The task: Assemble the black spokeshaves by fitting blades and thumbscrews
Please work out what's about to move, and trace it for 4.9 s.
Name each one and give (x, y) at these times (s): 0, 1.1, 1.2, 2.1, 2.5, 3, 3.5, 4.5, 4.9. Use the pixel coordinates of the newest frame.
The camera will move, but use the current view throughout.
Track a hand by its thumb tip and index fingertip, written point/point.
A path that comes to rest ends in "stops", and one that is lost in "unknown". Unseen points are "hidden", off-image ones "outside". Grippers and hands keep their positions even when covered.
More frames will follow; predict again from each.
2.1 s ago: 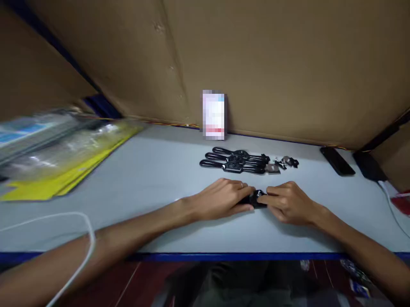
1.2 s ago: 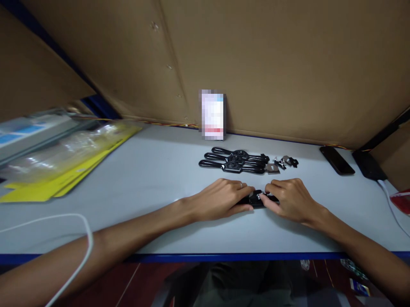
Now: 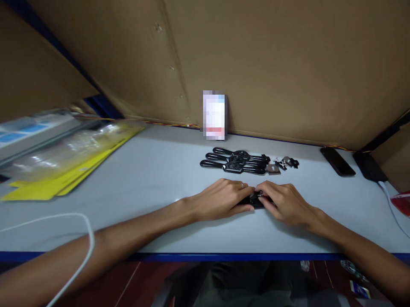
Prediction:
black spokeshave body: (255, 200) (254, 201) (254, 201) (256, 200) (256, 200) (259, 200) (259, 200) (233, 176) (234, 176)
small metal thumbscrew: (259, 194) (258, 193) (258, 192) (262, 190) (264, 187) (282, 168) (278, 168) hidden hidden
left hand: (254, 207)/(248, 197) (254, 207)/(247, 198) (254, 207)/(250, 196) (252, 207)/(253, 191) (250, 206)/(259, 182) (248, 206)/(259, 181) (251, 206)/(255, 195) (227, 177)/(227, 175) (225, 175)/(226, 173)
right hand: (262, 197)/(256, 194) (259, 194)/(259, 196) (259, 194)/(259, 196) (259, 194)/(262, 193) (260, 191)/(265, 191) (280, 169)/(286, 169) (278, 169)/(283, 171) (287, 167)/(291, 169) (286, 169)/(290, 171)

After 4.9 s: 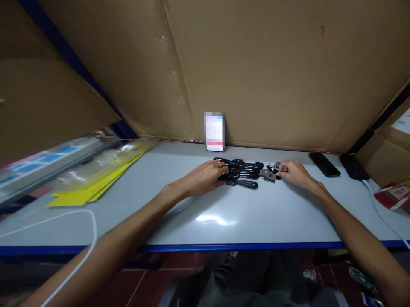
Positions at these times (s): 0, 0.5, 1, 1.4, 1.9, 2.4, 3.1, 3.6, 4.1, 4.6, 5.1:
right hand: (278, 173)/(281, 174) (279, 170)/(281, 173) (281, 170)/(282, 174) (282, 171)/(282, 172) (282, 170)/(283, 174) (281, 170)/(282, 173) (278, 167)/(275, 169) (264, 167)/(259, 165) (261, 167)/(257, 165) stops

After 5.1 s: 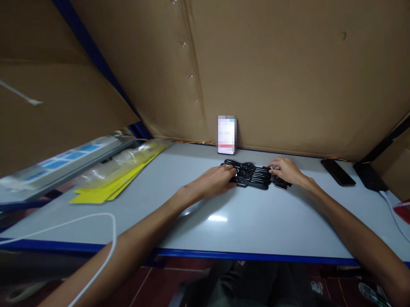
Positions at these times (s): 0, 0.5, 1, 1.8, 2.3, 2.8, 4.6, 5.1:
slotted steel blade: (279, 182) (279, 182) (279, 182) (279, 182) (279, 182) (281, 190) (286, 196) (286, 196)
left hand: (233, 183)/(232, 180) (233, 184)/(232, 180) (233, 184)/(233, 180) (233, 183)/(234, 179) (234, 183)/(234, 179) (233, 183)/(233, 180) outside unknown
right hand: (271, 169)/(267, 167) (267, 165)/(271, 168) (267, 168)/(272, 169) (264, 168)/(268, 165) (273, 169)/(274, 167) (277, 180)/(273, 181) (293, 171)/(289, 173) (293, 171)/(289, 172)

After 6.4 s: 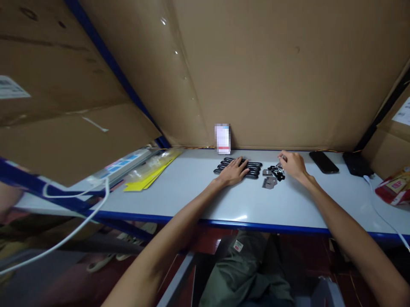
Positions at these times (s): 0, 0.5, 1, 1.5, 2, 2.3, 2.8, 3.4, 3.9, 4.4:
black spokeshave body: (236, 174) (249, 166) (250, 162) stops
bunch of black spokeshave bodies: (241, 165) (251, 158) (252, 155) stops
left hand: (248, 170)/(247, 161) (259, 161)/(257, 154) (261, 157)/(258, 151) (261, 156)/(258, 149) (261, 160)/(259, 152) (261, 161)/(259, 154) (262, 159)/(259, 152) (263, 159)/(260, 152) (240, 148)/(242, 142) (239, 159)/(243, 160)
right hand: (281, 159)/(278, 159) (285, 160)/(282, 160) (292, 157)/(290, 158) (292, 160)/(290, 160) (291, 161)/(289, 161) (291, 161)/(289, 162) (291, 161)/(289, 162) (291, 161)/(289, 162) (293, 160)/(291, 161) (295, 162)/(294, 163)

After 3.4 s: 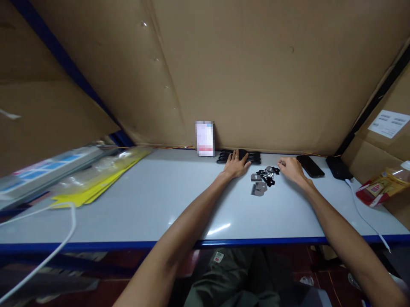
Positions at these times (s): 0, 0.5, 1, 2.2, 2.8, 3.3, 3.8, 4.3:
bunch of blades, black caps and thumbscrews: (266, 176) (266, 176) (266, 176) (266, 176) (248, 177) (252, 175) (256, 175) (262, 172)
left hand: (250, 162)/(247, 154) (226, 149)/(228, 142) (225, 161)/(229, 163) (232, 169)/(235, 172) (232, 169)/(236, 171) (232, 169)/(236, 172) (241, 174)/(250, 168) (232, 170)/(241, 166)
right hand: (280, 165)/(278, 165) (282, 163)/(280, 164) (284, 166)/(282, 166) (276, 168)/(275, 166) (251, 190)/(247, 172) (271, 182)/(254, 180) (263, 175)/(256, 171) (259, 186)/(250, 179)

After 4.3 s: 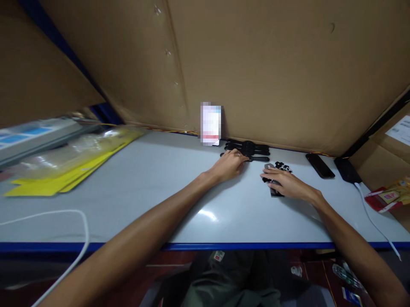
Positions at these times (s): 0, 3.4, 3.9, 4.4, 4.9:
black spokeshave body: (245, 159) (236, 174) (236, 174) (244, 192) (250, 196)
slotted steel blade: (276, 192) (276, 192) (276, 191) (262, 184) (251, 185)
bunch of blades, black caps and thumbscrews: (277, 170) hidden (286, 168) stops
left hand: (240, 164)/(249, 160) (226, 180)/(226, 175) (221, 180)/(223, 177) (227, 192)/(230, 190) (230, 197)/(233, 193)

